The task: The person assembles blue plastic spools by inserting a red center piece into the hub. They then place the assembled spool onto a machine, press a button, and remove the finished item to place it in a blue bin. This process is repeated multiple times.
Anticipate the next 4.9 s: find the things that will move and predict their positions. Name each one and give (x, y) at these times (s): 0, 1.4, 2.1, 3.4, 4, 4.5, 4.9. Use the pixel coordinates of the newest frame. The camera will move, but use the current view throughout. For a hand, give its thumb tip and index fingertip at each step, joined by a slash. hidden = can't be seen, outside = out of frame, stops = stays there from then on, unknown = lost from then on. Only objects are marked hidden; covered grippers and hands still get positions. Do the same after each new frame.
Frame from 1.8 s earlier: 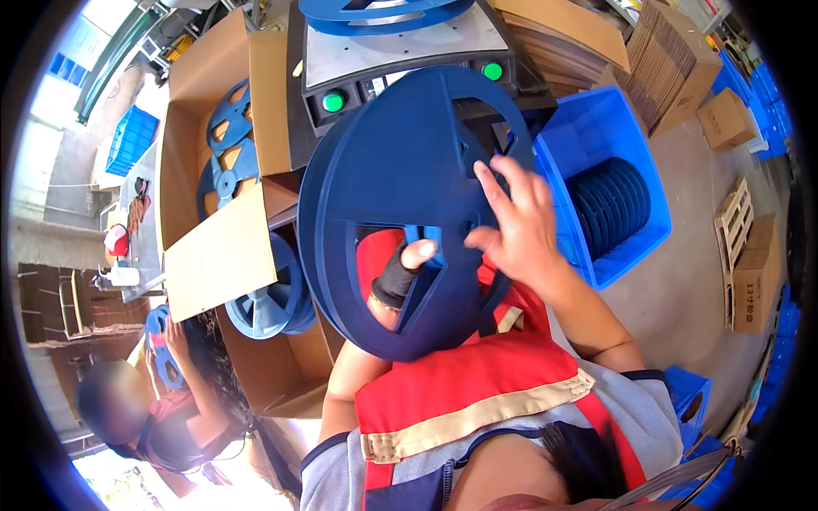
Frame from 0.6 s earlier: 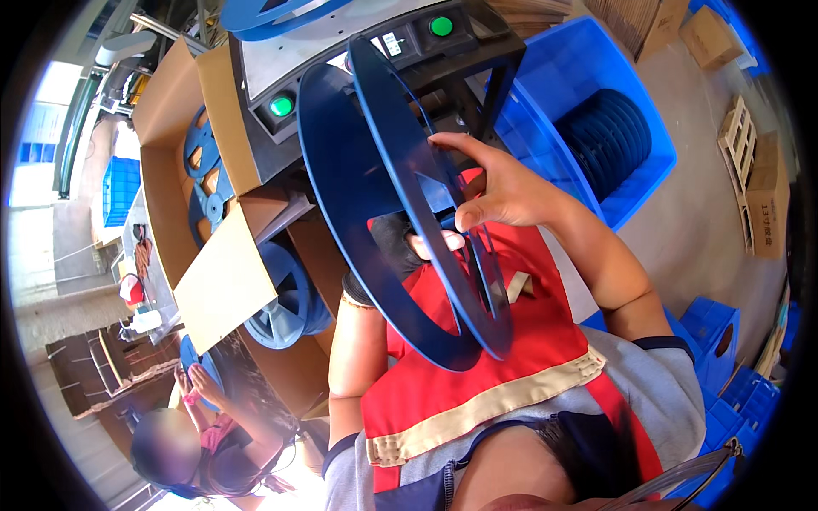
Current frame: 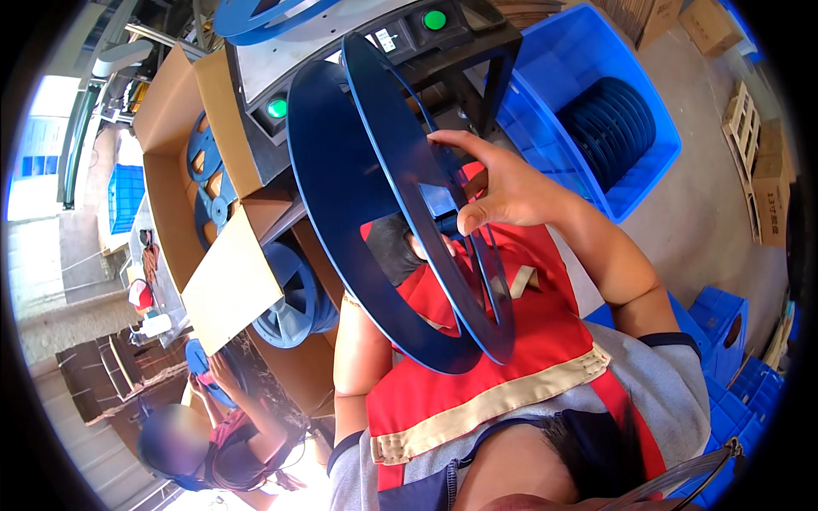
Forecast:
blue plastic spool: (403, 207) (453, 171) (549, 25) outside stops
blue plastic spool: (275, 15) (275, 15) outside (387, 180) (483, 218) (656, 180) (688, 206)
left hand: (453, 255)/(399, 158) (489, 244)/(436, 148) (248, 38)/(240, 17) (316, 161)/(312, 138) (468, 227)/(490, 211) (588, 136)/(582, 131) (571, 186)/(575, 164)
right hand: (460, 240)/(432, 137) (464, 238)/(444, 137) (571, 51)/outside (454, 25)/outside (526, 278)/(509, 196) (701, 232)/(698, 233) (725, 245)/(712, 249)

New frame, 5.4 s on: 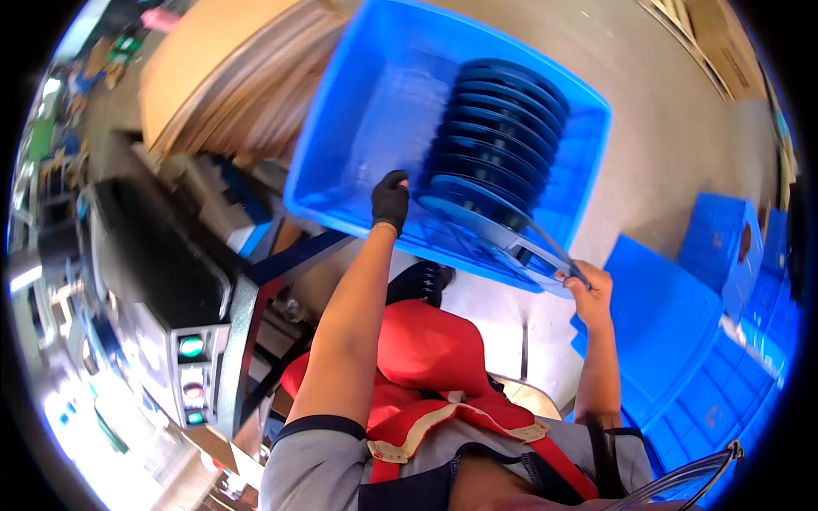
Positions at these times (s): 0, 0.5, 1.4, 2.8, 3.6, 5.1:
blue plastic spool: (501, 233) (489, 186) hidden hidden hidden hidden
blue plastic spool: (167, 396) (167, 396) (178, 353) (226, 491) (275, 503) (291, 480)
left hand: (411, 184)/(413, 177) (301, 418)/(290, 411) (193, 335)/(181, 334) (304, 504)/(263, 505) outside/(269, 506) (317, 506)/(229, 487)
right hand: (563, 285)/(564, 273) (494, 233)/(499, 220) (374, 342)/(380, 336) outside/(275, 504) outside/(297, 505) outside/(264, 465)

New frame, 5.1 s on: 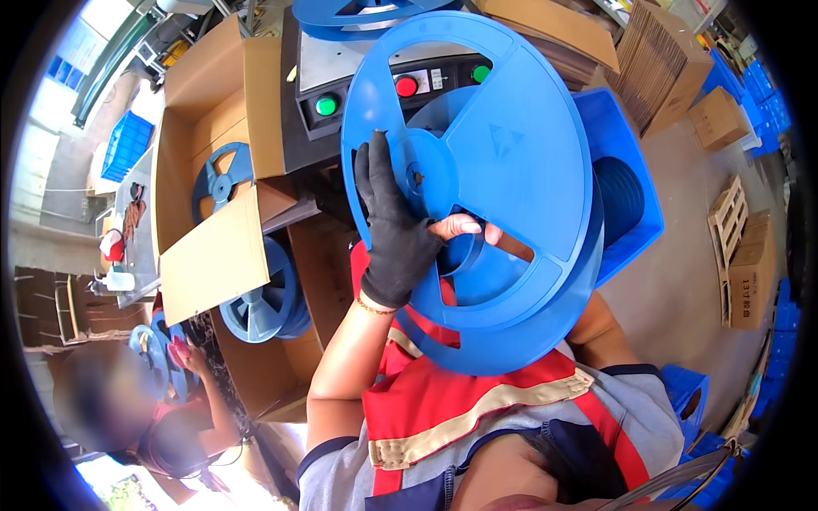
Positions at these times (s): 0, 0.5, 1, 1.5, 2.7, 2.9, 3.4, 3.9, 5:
blue plastic spool: (371, 13) (371, 13) (371, 13) (371, 13) (371, 13) (371, 13) (371, 13) (360, 5) (386, 214)
blue plastic spool: (470, 192) (419, 208) (403, 208) (395, 215) (402, 220) (400, 220) (509, 192) (573, 83) (378, 8)
left hand: (478, 232)/(378, 137) (447, 251)/(430, 197) (447, 252)/(435, 192) (441, 256)/(425, 188) (444, 266)/(415, 176) (446, 265)/(413, 172) (500, 249)/(460, 152) (294, 47)/(297, 19) (332, 153)/(336, 133)
right hand: (504, 221)/(456, 161) (442, 233)/(428, 144) (448, 246)/(439, 147) (449, 259)/(436, 153) (447, 264)/(437, 159) (447, 264)/(435, 161) (504, 241)/(485, 185) (576, 97)/(590, 44) (482, 79)/(509, 41)

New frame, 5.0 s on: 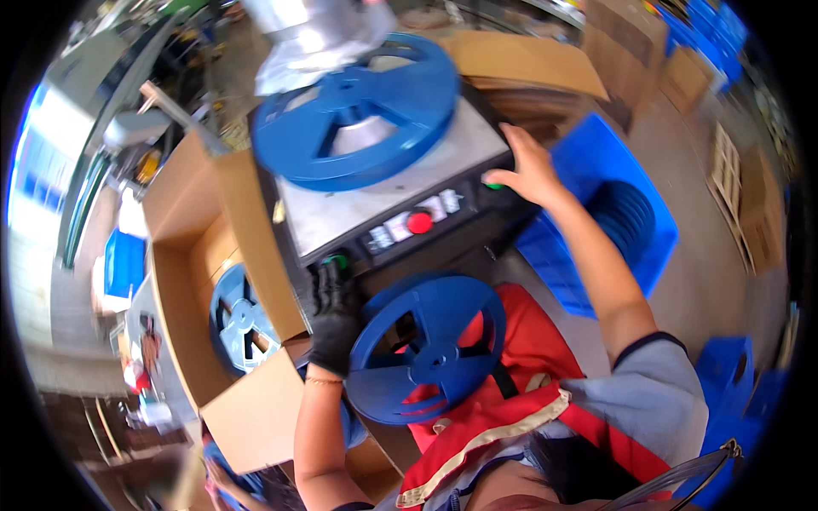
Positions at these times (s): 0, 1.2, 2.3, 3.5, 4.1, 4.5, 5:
blue plastic spool: (426, 350) (673, 279) (613, 257) (585, 244) hidden hidden hidden
blue plastic spool: (245, 319) hidden hidden (245, 321) (318, 408) (463, 350) (529, 328)
left hand: (350, 300)/(347, 278) (577, 270)/(570, 270) (459, 393)/(457, 386) (283, 349)/(277, 348) (376, 459)/(367, 463) (416, 439)/(408, 407) (376, 407)/(390, 375)
right hand: (485, 175)/(502, 119) (696, 311)/(701, 301) (642, 262)/(641, 265) (588, 290)/(590, 292) (427, 345)/(407, 325) (577, 304)/(562, 284) (584, 299)/(571, 305)

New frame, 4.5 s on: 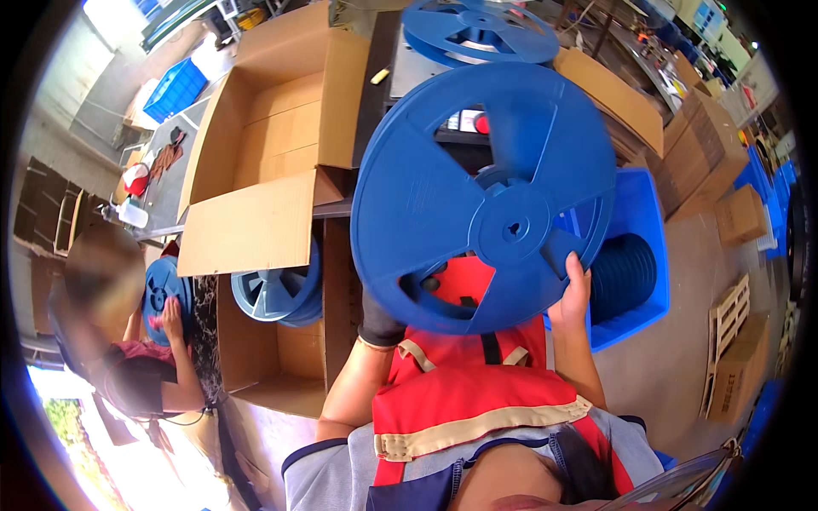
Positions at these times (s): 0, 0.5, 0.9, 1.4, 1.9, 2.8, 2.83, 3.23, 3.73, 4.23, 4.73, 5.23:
blue plastic spool: (481, 33) (481, 33) (481, 33) (481, 33) (481, 33) (481, 33) (481, 33) (481, 33) (481, 33) (481, 33) (476, 38) (405, 270)
blue plastic spool: (486, 202) (534, 219) (561, 263) (470, 265) (446, 269) (530, 259) (528, 259) (499, 257) (485, 257) (557, 241) (628, 161) (495, 53)
left hand: (400, 266)/(406, 243) (387, 215)/(408, 208) (435, 264)/(434, 257) (488, 308)/(469, 233) (446, 341)/(418, 261) (520, 289)/(508, 220) (518, 289)/(510, 220) (518, 291)/(509, 225) (510, 291)/(513, 251) (543, 280)/(551, 203) (438, 53)/(448, 34) (333, 230)/(336, 217)
right hand: (575, 256)/(569, 238) (580, 266)/(569, 258) (536, 302)/(511, 301) (495, 285)/(479, 293) (518, 294)/(548, 235) (532, 293)/(520, 222) (531, 294)/(518, 220) (527, 291)/(509, 221) (517, 291)/(513, 219) (549, 272)/(560, 210) (629, 186)/(653, 143) (497, 61)/(492, 21)

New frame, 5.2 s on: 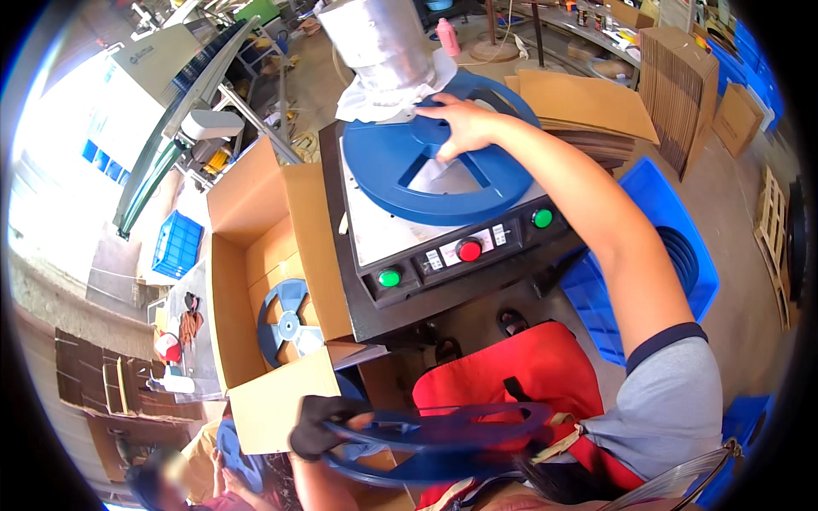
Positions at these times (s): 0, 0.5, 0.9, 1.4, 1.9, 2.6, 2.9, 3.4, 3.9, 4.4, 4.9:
blue plastic spool: (437, 443) (466, 383) (457, 344) (457, 344) (620, 348) (672, 322) (640, 325) (674, 314) (622, 315) (619, 315) (611, 323)
blue plastic spool: (441, 147) (418, 151) (411, 154) (421, 141) (421, 141) hidden hidden hidden hidden hidden hidden
left hand: (360, 429)/(358, 412) (429, 383)/(431, 365) (423, 342)/(421, 331) (402, 327)/(395, 308) (621, 331)/(604, 307) (628, 296)/(618, 309) (630, 277)/(615, 296) (608, 323)/(605, 324) (613, 257)/(604, 259) (605, 281)/(600, 281) (595, 285)/(594, 284)
right hand: (447, 161)/(421, 110) (416, 164)/(391, 117) (450, 147)/(450, 106) (517, 220)/(548, 179) (643, 381)/(651, 361) (705, 351)/(706, 345) (657, 348)/(660, 336) (705, 335)/(704, 337) (630, 326)/(645, 306) (630, 300)/(643, 282) (605, 327)/(616, 309)

